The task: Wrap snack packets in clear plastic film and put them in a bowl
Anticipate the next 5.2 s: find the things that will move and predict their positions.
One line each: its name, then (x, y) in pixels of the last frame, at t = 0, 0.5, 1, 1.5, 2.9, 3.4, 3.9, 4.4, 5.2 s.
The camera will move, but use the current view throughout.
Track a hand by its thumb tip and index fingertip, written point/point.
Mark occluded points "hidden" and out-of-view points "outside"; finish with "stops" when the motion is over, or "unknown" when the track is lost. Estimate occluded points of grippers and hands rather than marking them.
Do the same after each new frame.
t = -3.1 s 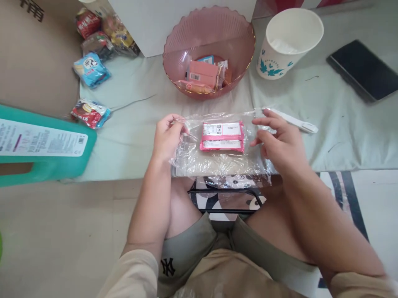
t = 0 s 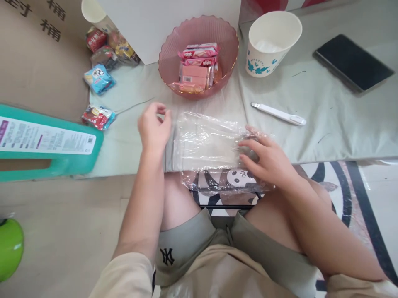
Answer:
clear plastic film: (215, 149) (225, 151) (220, 146) (216, 142) (219, 139) (214, 174) (224, 159) (223, 156) (236, 155)
left hand: (172, 117)/(172, 116) (204, 183)/(212, 182) (177, 153)/(184, 152) (172, 131)/(174, 145) (214, 157)/(214, 137) (201, 184)/(218, 172) (214, 131)/(217, 127) (215, 136)/(215, 130) (216, 142)/(216, 128)
right hand: (242, 154)/(237, 150) (255, 139)/(249, 129) (253, 164)/(245, 151) (265, 135)/(258, 146) (248, 145)/(245, 135) (265, 140)/(255, 137) (250, 154)/(248, 129) (239, 146)/(236, 130) (241, 133)/(242, 134)

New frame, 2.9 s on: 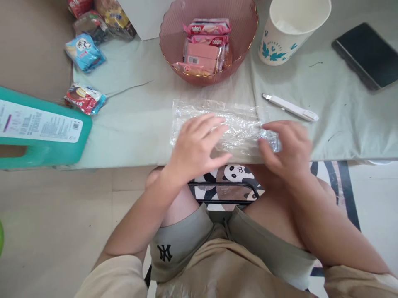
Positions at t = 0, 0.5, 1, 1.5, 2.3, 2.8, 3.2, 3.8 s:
clear plastic film: (227, 131) (222, 169) (233, 153) (230, 150) (246, 150) (241, 148) (245, 146) (240, 149)
left hand: (220, 151)/(222, 128) (206, 179)/(227, 167) (225, 122)/(225, 117) (224, 127)/(223, 121) (225, 135)/(224, 119) (213, 121)/(212, 119) (218, 134)/(221, 112) (224, 127)/(215, 123)
right hand: (259, 139)/(256, 127) (279, 134)/(267, 130) (262, 149)/(261, 121) (248, 140)/(247, 122) (253, 125)/(252, 127) (252, 126)/(252, 128) (255, 122)/(254, 125) (245, 134)/(247, 125)

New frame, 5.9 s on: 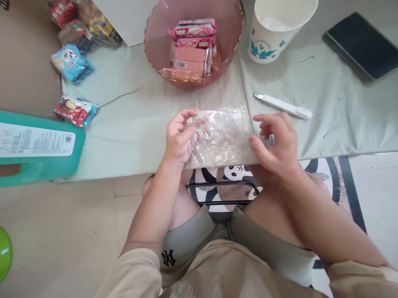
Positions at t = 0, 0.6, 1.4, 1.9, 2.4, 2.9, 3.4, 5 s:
clear plastic film: (221, 137) (223, 144) (225, 125) (230, 137) (231, 155) (228, 129) (237, 126) hidden
left hand: (201, 126)/(192, 118) (200, 118)/(196, 106) (211, 130)/(215, 119) (197, 127)/(200, 131) (209, 138)/(209, 119) (228, 132)/(226, 130) (240, 135)/(226, 118) (116, 88)/(127, 112)
right hand: (248, 138)/(250, 123) (278, 101)/(240, 103) (231, 127)/(239, 129) (258, 117)/(247, 127) (245, 123)/(238, 123) (227, 134)/(228, 127) (238, 132)/(240, 113) (219, 131)/(213, 132)

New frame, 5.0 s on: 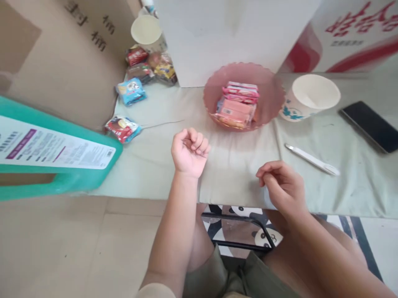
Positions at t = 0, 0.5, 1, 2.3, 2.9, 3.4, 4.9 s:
red and blue snack packets: (123, 128) (117, 129) (179, 118) (268, 147) (236, 137) (257, 156) (259, 166)
clear plastic film: (123, 128) (117, 129) (180, 118) (267, 147) (234, 136) (255, 156) (249, 163)
white utility knife: (312, 160) (312, 160) (312, 160) (284, 167) (291, 169) (315, 155) (326, 165)
left hand: (185, 123)/(190, 144) (141, 134)/(165, 140) unknown
right hand: (264, 173)/(260, 173) (128, 142)/(111, 130) (177, 137)/(170, 106) (278, 167)/(272, 176) (285, 170)/(285, 179) (307, 158)/(309, 147) (315, 164)/(302, 161)

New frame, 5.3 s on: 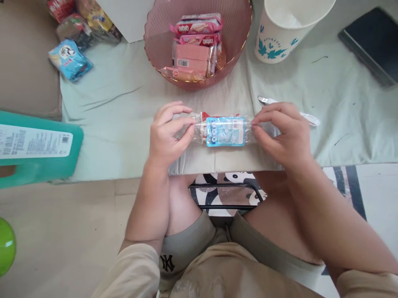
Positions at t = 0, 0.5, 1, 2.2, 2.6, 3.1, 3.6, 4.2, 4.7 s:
red and blue snack packets: (224, 130) (224, 133) (224, 133) (224, 133) (217, 147) (231, 143) outside (235, 28) (235, 28)
clear plastic film: (221, 130) (218, 137) (220, 148) (211, 140) (215, 130) (212, 124) (215, 137) (209, 142) (215, 144)
left hand: (194, 126)/(195, 127) (186, 156)/(187, 163) (188, 157)/(188, 145) (204, 143)/(209, 120) (201, 127)/(210, 120) (196, 121)/(207, 116) (194, 123)/(206, 130) (186, 120)/(203, 128) (129, 95)/(151, 103)
right hand: (254, 126)/(247, 125) (264, 155)/(259, 161) (253, 162)/(242, 159) (241, 143)/(245, 102) (218, 150)/(220, 123) (227, 148)/(226, 125) outside (240, 194)/(230, 170) (264, 176)/(260, 180)

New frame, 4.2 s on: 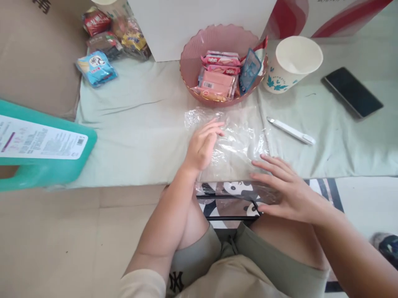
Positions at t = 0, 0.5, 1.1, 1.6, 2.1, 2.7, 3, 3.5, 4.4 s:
clear plastic film: (231, 151) (234, 153) (246, 172) (244, 161) (238, 167) (241, 172) (243, 168) (247, 170) (243, 140)
left hand: (215, 130)/(225, 139) (168, 106)/(184, 114) (206, 193)/(212, 191) (193, 161)/(190, 165) (194, 150)/(188, 160) (198, 159)/(197, 162) (214, 160)/(211, 140) (215, 153)/(211, 138) (207, 123)/(204, 121)
right hand: (258, 199)/(250, 176) (279, 183)/(275, 187) (290, 187)/(293, 179) (291, 170)/(281, 164) (281, 167)/(274, 168) (283, 180)/(283, 162) (275, 181)/(287, 156) (271, 185)/(288, 157) (247, 153)/(252, 157)

